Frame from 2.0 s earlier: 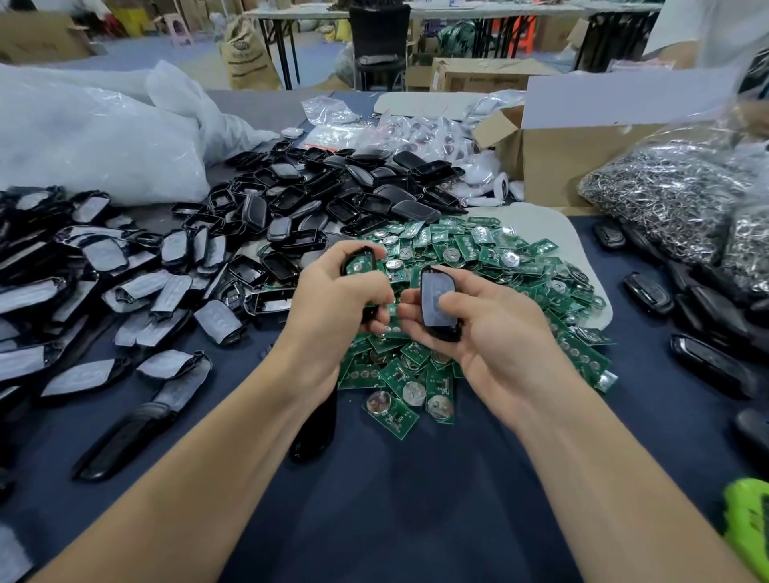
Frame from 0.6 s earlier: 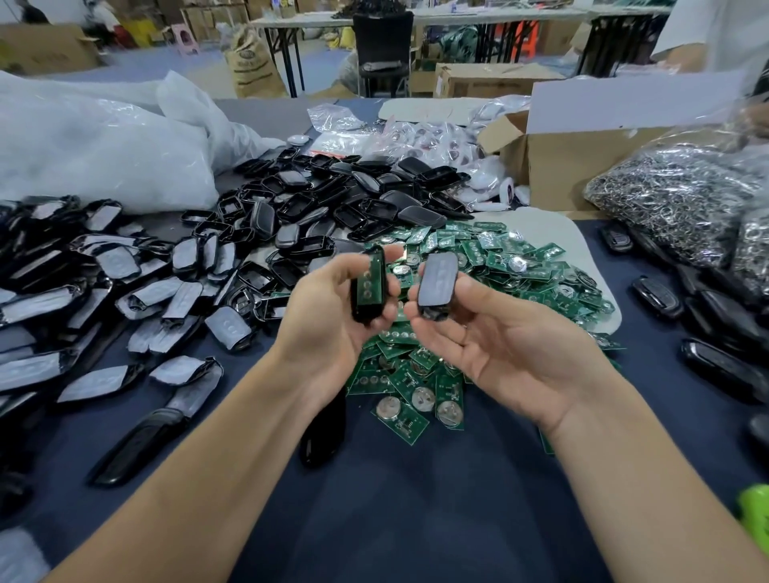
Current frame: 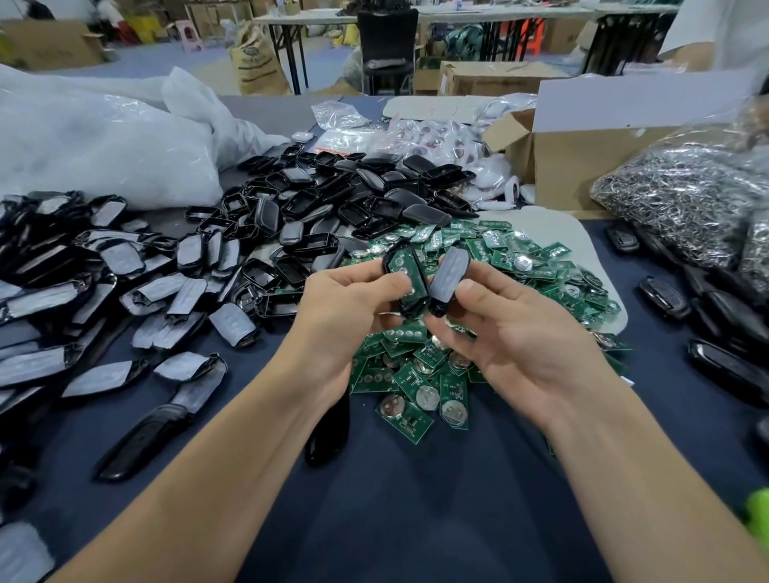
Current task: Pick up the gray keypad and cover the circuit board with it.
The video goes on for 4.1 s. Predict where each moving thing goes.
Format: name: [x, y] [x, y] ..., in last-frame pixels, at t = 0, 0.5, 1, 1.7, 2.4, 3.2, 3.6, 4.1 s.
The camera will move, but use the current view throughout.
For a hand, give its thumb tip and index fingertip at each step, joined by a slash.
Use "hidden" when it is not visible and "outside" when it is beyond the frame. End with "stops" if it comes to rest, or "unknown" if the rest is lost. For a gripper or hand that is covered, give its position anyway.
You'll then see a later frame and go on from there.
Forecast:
black key fob housing with circuit board: [406, 280] [406, 282] [405, 284] [426, 292] [434, 293] [428, 294] [437, 307] [428, 325]
black cover with gray keypad: [448, 280] [442, 285] [435, 289] [434, 292] [442, 293] [435, 294] [442, 307] [430, 322]
left hand: [404, 279]/[417, 279] [406, 280]/[417, 277] [407, 282]/[414, 272] [417, 305]/[437, 286] [425, 281]/[452, 286] [433, 314]/[429, 266] [426, 294]/[432, 274] [411, 293]/[436, 290]
right hand: [450, 288]/[440, 267] [443, 291]/[432, 267] [437, 294]/[426, 269] [433, 304]/[430, 278] [426, 315]/[424, 262] [424, 326]/[429, 276] [428, 326]/[429, 276] [422, 320]/[428, 306]

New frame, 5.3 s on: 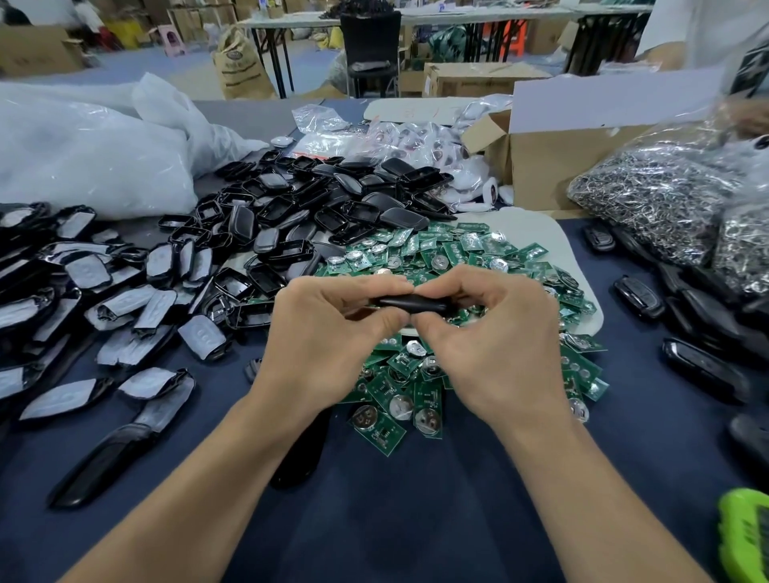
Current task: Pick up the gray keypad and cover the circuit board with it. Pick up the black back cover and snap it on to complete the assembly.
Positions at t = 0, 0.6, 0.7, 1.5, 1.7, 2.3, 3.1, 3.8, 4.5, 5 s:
black key fob housing with circuit board: [412, 305] [417, 288] [407, 296] [401, 307] [399, 311] [396, 308] [408, 278] [431, 275] hidden hidden
black cover with gray keypad: [415, 303] [420, 286] [410, 295] [405, 304] [401, 309] [399, 305] [411, 277] [434, 274] hidden hidden
left hand: [406, 317]/[413, 276] [407, 300]/[411, 278] [397, 295]/[397, 275] [406, 310]/[414, 284] [411, 314]/[417, 290] [408, 312]/[414, 285] [420, 307]/[404, 257] [404, 311]/[412, 272] [337, 277]/[353, 249] [316, 225]/[345, 197]
right hand: [413, 312]/[411, 298] [413, 304]/[426, 288] [404, 319]/[411, 307] [417, 308]/[418, 297] [413, 313]/[425, 313] [421, 311]/[423, 309] [417, 293]/[397, 314] [438, 292]/[445, 284] [402, 313]/[405, 301] [427, 294]/[412, 313]

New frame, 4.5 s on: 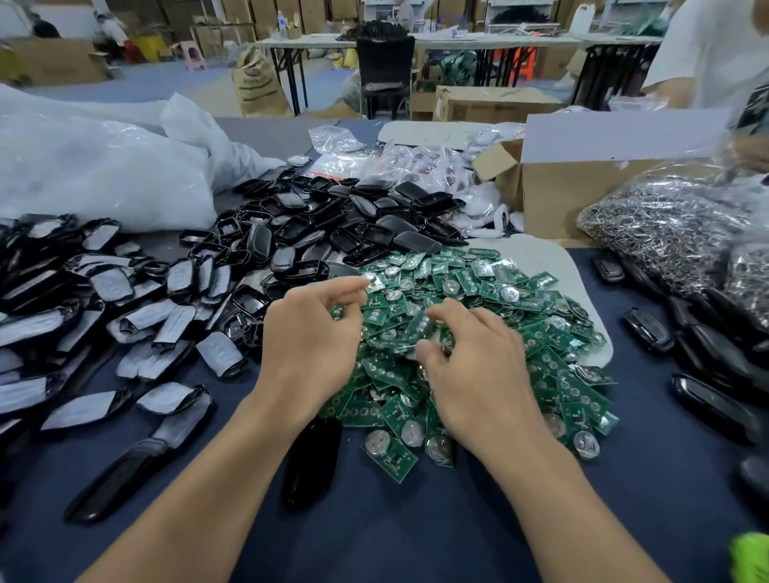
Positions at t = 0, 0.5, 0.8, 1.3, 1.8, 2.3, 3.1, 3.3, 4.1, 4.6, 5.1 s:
black key fob housing: hidden hidden [359, 222] [403, 296] [422, 310] [418, 309] [425, 313] [429, 310] [437, 309] [428, 308] [432, 313]
green circuit board: hidden [439, 316] [436, 309] [453, 322] [460, 308] [476, 318] [435, 318] [468, 300] [455, 309] [461, 309] [440, 325]
left hand: [352, 299]/[369, 273] [331, 246]/[360, 219] [347, 234]/[352, 241] [410, 313]/[431, 282] [431, 316]/[448, 280] [403, 312]/[396, 276] [417, 326]/[418, 294] [405, 317]/[403, 285] [438, 345]/[458, 325] [411, 319]/[431, 330] [418, 331]/[443, 311]
right hand: [415, 337]/[418, 325] [441, 321]/[426, 339] [448, 294]/[426, 306] [455, 326]/[463, 306] [462, 304]/[466, 298] [476, 319]/[491, 300] [444, 319]/[443, 301] [477, 313]/[478, 295] [450, 321]/[454, 309] [472, 307]/[457, 280] [452, 315]/[458, 310]

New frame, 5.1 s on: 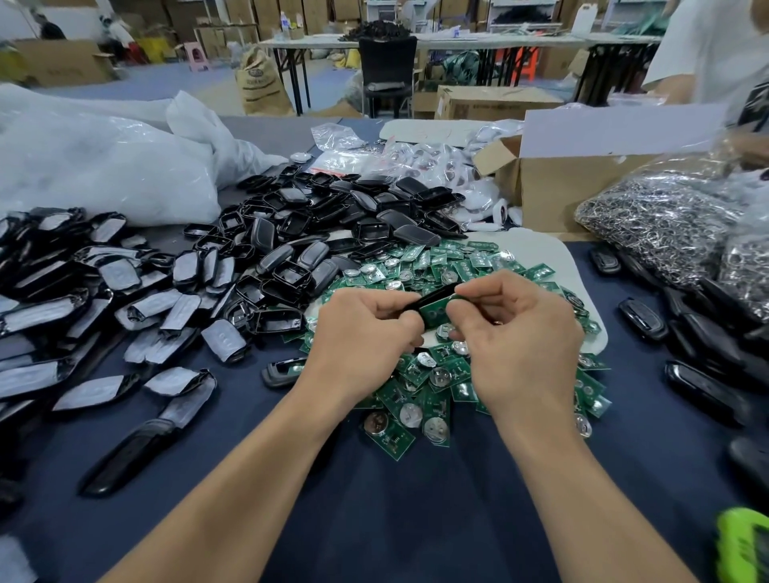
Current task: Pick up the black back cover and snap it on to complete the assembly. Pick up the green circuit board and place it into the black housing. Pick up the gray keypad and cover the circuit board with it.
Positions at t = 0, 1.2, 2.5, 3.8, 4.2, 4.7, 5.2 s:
black key fob housing: [430, 299] [436, 310] [204, 241] [352, 274] [383, 284] [370, 284] [373, 291]
green circuit board: [437, 311] [436, 312] [201, 237] [354, 272] [384, 282] [371, 280] [376, 288]
black cover with gray keypad: hidden hidden hidden [436, 309] [429, 298] [406, 304] [421, 316]
left hand: [416, 317]/[440, 297] [423, 323]/[435, 333] [217, 256]/[212, 245] [356, 284]/[359, 263] [386, 301]/[390, 287] [376, 301]/[384, 297] [388, 314]/[393, 298]
right hand: [450, 302]/[455, 296] [437, 309]/[441, 298] [229, 386]/[229, 362] [420, 316]/[411, 294] [428, 321]/[417, 290] [408, 315]/[407, 298] [416, 324]/[421, 299]

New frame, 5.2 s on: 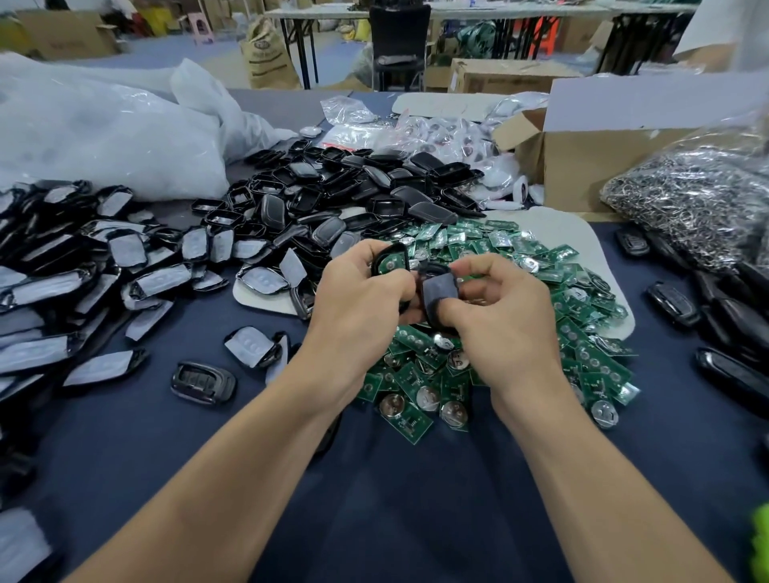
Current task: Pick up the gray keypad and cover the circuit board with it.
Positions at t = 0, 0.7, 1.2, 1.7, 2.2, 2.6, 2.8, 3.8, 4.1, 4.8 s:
black key fob housing: [389, 269] [389, 275] [393, 278] [377, 268] [370, 267] [365, 269] [360, 265] [354, 259] [374, 276] [377, 275]
green circuit board: [392, 267] [389, 275] [391, 278] [376, 271] [369, 268] [365, 269] [360, 265] [353, 257] [373, 277] [376, 278]
black cover with gray keypad: [439, 297] [434, 300] [434, 306] [414, 268] [452, 283] [434, 283] [420, 279] [436, 289] [425, 300] [422, 314]
left hand: [404, 294]/[410, 278] [432, 280]/[411, 290] [429, 285]/[406, 299] [410, 259]/[409, 263] [418, 270]/[414, 247] [418, 286]/[414, 279] [407, 278]/[396, 277] [396, 255]/[403, 250] [421, 277]/[415, 258] [426, 288]/[416, 283]
right hand: [434, 305]/[440, 279] [429, 317]/[427, 297] [434, 308]/[429, 294] [451, 251]/[439, 283] [456, 292]/[472, 273] [444, 293]/[459, 279] [406, 310]/[428, 284] [433, 321]/[424, 273] [427, 306]/[405, 281] [418, 319]/[400, 302]

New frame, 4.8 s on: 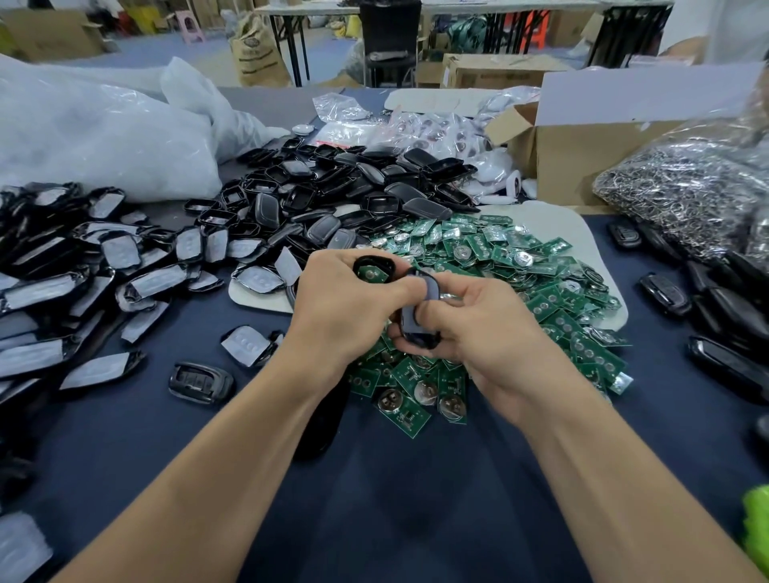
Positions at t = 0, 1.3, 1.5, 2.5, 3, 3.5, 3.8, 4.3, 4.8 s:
black key fob housing: [374, 272] [401, 269] [402, 269] [389, 275] [393, 278] [431, 284] [427, 282] [436, 266] [442, 262]
green circuit board: [373, 274] [401, 270] [402, 269] [389, 275] [393, 278] [430, 285] [426, 282] [430, 268] [419, 264]
black cover with gray keypad: [419, 309] [448, 273] [441, 272] [440, 314] [430, 329] stops
left hand: [423, 283]/[413, 279] [398, 270]/[400, 254] [404, 265]/[402, 250] [387, 269]/[387, 256] [392, 272]/[396, 260] [428, 319]/[436, 262] [425, 313]/[427, 278] [422, 272]/[411, 274] [409, 264]/[400, 258]
right hand: [415, 315]/[397, 298] [444, 295]/[430, 257] [438, 295]/[427, 257] [430, 341]/[428, 301] [426, 310]/[429, 256] [439, 285]/[446, 263] [438, 278]/[433, 286] [437, 278]/[453, 276] [430, 278]/[449, 277]

